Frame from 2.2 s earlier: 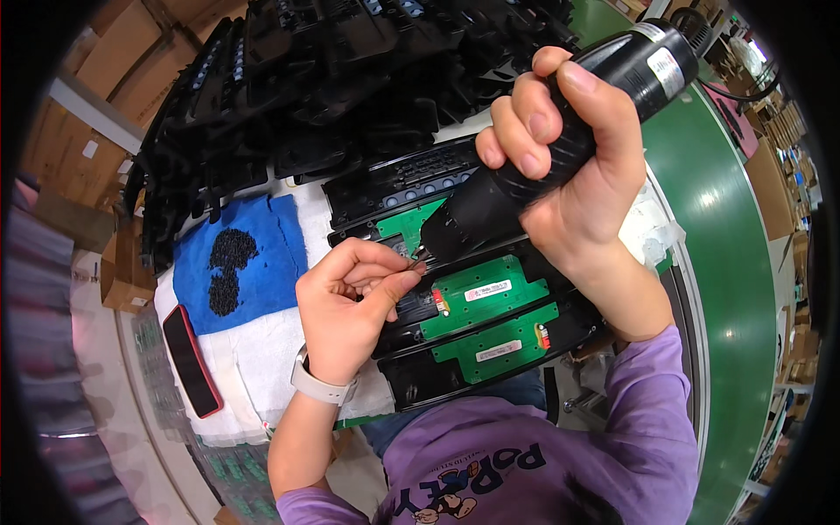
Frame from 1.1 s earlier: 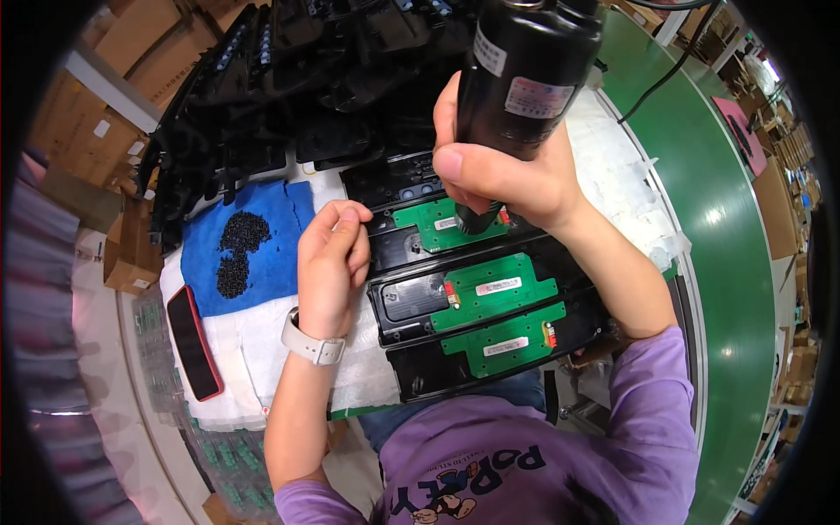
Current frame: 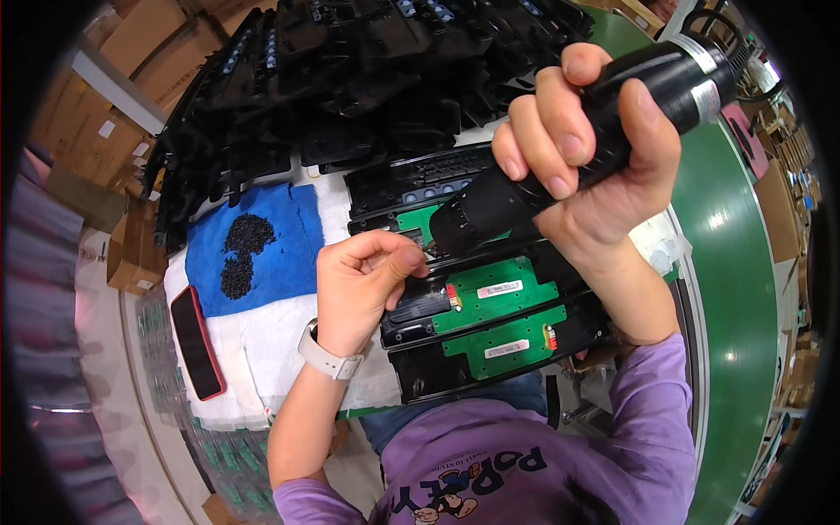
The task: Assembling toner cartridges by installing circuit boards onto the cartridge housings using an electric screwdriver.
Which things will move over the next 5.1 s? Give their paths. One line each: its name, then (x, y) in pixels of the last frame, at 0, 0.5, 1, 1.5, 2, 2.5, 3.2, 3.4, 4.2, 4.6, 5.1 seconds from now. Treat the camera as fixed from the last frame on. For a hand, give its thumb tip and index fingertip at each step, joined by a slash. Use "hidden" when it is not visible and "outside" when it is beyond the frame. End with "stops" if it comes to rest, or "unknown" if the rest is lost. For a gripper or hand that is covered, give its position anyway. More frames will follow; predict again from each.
black electric screwdriver: (584, 142) (470, 106) (447, 118) (534, 98) (522, 108) (545, 102) (425, 92) (412, 90) (458, 97) (617, 97) (598, 89)
left hand: (419, 253)/(420, 254) (342, 229)/(329, 212) (341, 210)/(357, 201) (343, 208)/(377, 199) (397, 234)/(414, 227) (413, 255)/(414, 246) (386, 248)/(373, 215) (386, 246)/(373, 218) (354, 216)/(351, 213) (260, 223)/(255, 226) (281, 199)/(299, 195)
right hand: (668, 102)/(588, 72) (407, 130)/(412, 137) (383, 209)/(396, 181) (562, 109)/(455, 65) (590, 48)/(485, 30) (591, 39)/(498, 28) (359, 128)/(362, 109) (347, 121)/(354, 110) (432, 123)/(411, 92) (588, 156)/(540, 83) (531, 150)/(504, 102)

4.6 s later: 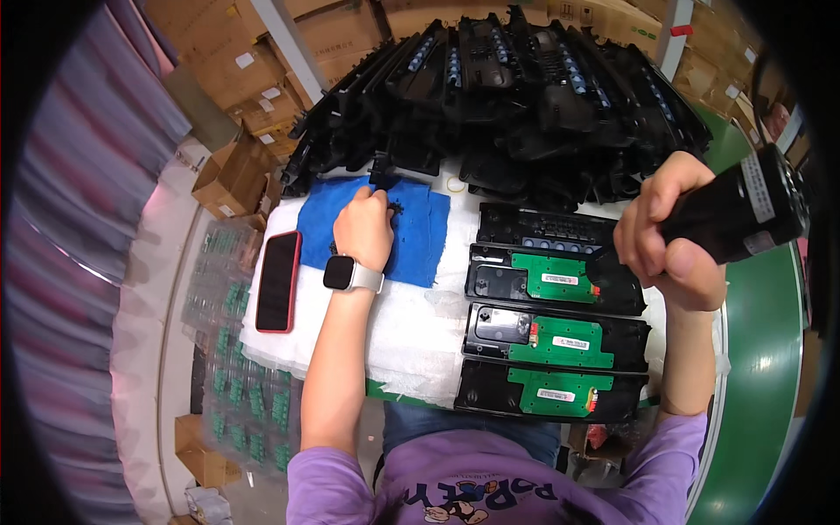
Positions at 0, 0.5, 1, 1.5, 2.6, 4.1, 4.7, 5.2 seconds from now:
black electric screwdriver: (702, 223) (694, 215) (678, 238) (659, 238) (657, 240) (683, 282) (677, 297) (676, 262)
left hand: (386, 208)/(381, 209) (421, 198)/(437, 201) (522, 281)/(531, 288) (525, 308)/(528, 297) (526, 291)/(530, 290) (522, 270)/(524, 264) (537, 305)/(530, 308) (500, 254)/(518, 256)
right hand: (675, 255)/(662, 198) (646, 240)/(636, 202) (748, 229)/(711, 179) (703, 213)/(657, 173) (720, 205)/(678, 167) (744, 298)/(718, 239) (746, 309)/(723, 255) (652, 270)/(636, 244)

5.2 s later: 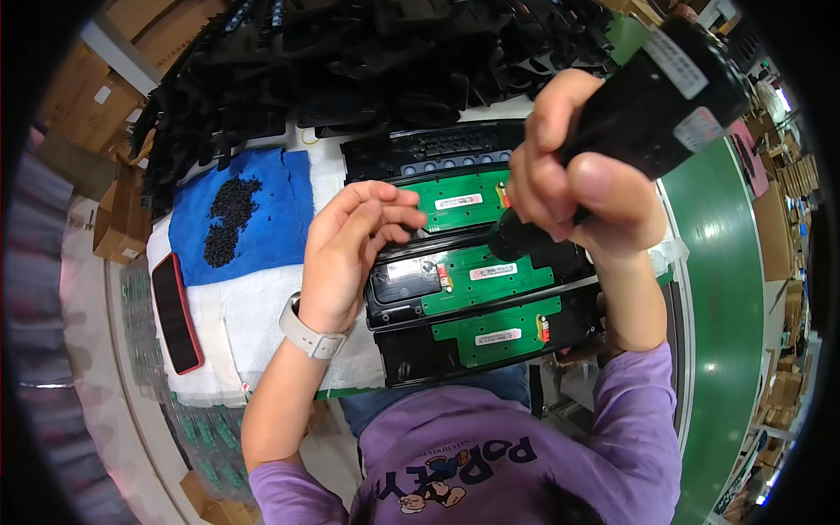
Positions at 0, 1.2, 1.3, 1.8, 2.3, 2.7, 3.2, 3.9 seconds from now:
black electric screwdriver: (617, 144) (646, 176) (639, 180) (623, 171) (637, 167) (633, 175) (634, 188) (593, 192)
left hand: (373, 196)/(397, 191) (384, 195)/(411, 195) (385, 191)/(423, 192) (431, 231)/(448, 239) (434, 241)/(440, 241) (443, 251)/(445, 242) (435, 248)/(439, 241) (444, 244)/(448, 241)
right hand: (583, 162)/(546, 132) (755, 185)/(699, 102) (744, 177)/(675, 101) (717, 157)/(662, 100) (729, 152)/(681, 100) (725, 161)/(675, 106) (728, 192)/(683, 129) (536, 282)/(519, 193)

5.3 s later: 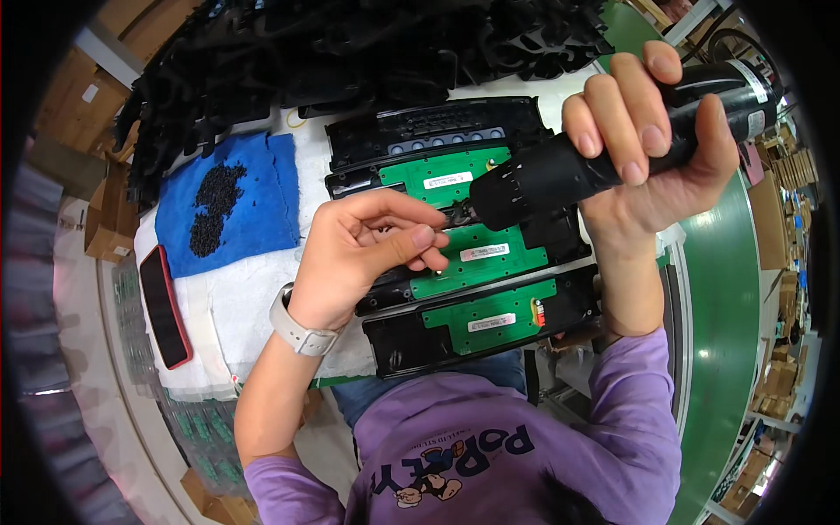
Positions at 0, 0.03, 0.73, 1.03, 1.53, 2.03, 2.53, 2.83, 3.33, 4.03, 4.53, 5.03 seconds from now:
black electric screwdriver: (619, 147) (618, 148) (616, 149) (645, 130) (634, 129) (611, 130) (693, 155) (690, 159) (672, 157) (653, 173) (660, 197) (652, 183)
left hand: (430, 235)/(436, 220) (429, 235)/(435, 218) (424, 245)/(427, 228) (411, 199)/(422, 190) (383, 190)/(407, 202) (387, 201)/(388, 182) (417, 220)/(411, 223) (418, 236)/(413, 235) (432, 222)/(439, 212) (391, 189)/(413, 213) (431, 231)/(425, 227) (447, 248)/(437, 248)
right hand: (725, 120)/(672, 67) (722, 117)/(669, 64) (694, 101)/(634, 57) (669, 105)/(603, 74) (563, 173)/(561, 140) (555, 195)/(550, 145) (683, 133)/(654, 99) (683, 147)/(649, 110) (709, 126)/(646, 89) (580, 265)/(563, 201) (593, 306)/(564, 221) (742, 179)/(703, 121)

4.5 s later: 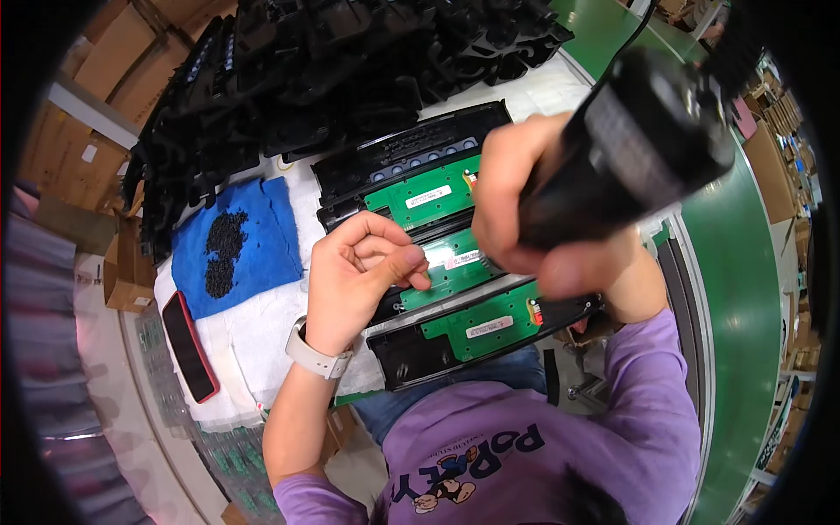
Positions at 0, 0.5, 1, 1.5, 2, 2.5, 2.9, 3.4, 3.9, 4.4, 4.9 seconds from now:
black electric screwdriver: (597, 171) (593, 158) (631, 176) (615, 227) (596, 279) (617, 213) (611, 206) (601, 168) (592, 177) (593, 198) (576, 195)
left hand: (414, 247)/(409, 244) (430, 261)/(422, 261) (459, 301)/(447, 251) (457, 298)/(446, 266) (458, 293)/(444, 264) (238, 238)/(224, 236) (209, 223)/(206, 225) (397, 226)/(418, 235) (428, 256)/(435, 247) (422, 252)/(434, 245) (421, 256)/(426, 240)
right hand: (542, 291)/(508, 217) (693, 127)/(628, 79) (641, 254)/(576, 147) (575, 372)/(551, 287) (551, 372)/(545, 315) (685, 283)/(654, 225) (654, 294)/(611, 223) (723, 149)/(657, 85) (713, 163)/(645, 92) (721, 204)/(658, 124) (681, 198)/(617, 130)

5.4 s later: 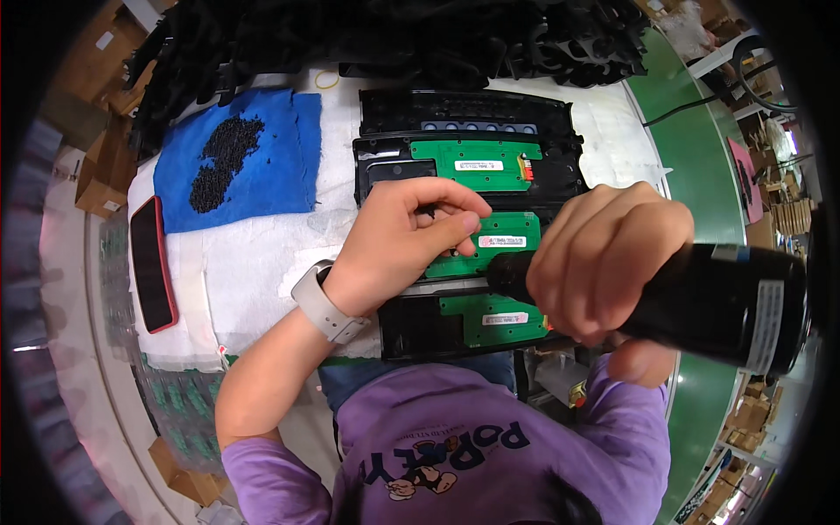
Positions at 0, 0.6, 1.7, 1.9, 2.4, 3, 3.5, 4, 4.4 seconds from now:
black electric screwdriver: (656, 295) (671, 235) (674, 276) (647, 276) (640, 293) (657, 271) (729, 210) (658, 213) (658, 213)
left hand: (475, 220)/(485, 213) (468, 203)/(477, 198) (439, 171)/(459, 170) (432, 166)/(457, 180) (462, 190)/(475, 201) (481, 212)/(478, 217) (460, 198)/(473, 204) (444, 184)/(457, 186) (431, 163)/(446, 167)
right hand: (612, 401)/(615, 309) (725, 285)/(690, 214) (710, 381)/(690, 279) (650, 384)/(637, 285) (616, 398)/(615, 310) (642, 360)/(614, 286) (767, 217)/(723, 109) (631, 212)/(662, 176) (498, 335)/(502, 257)

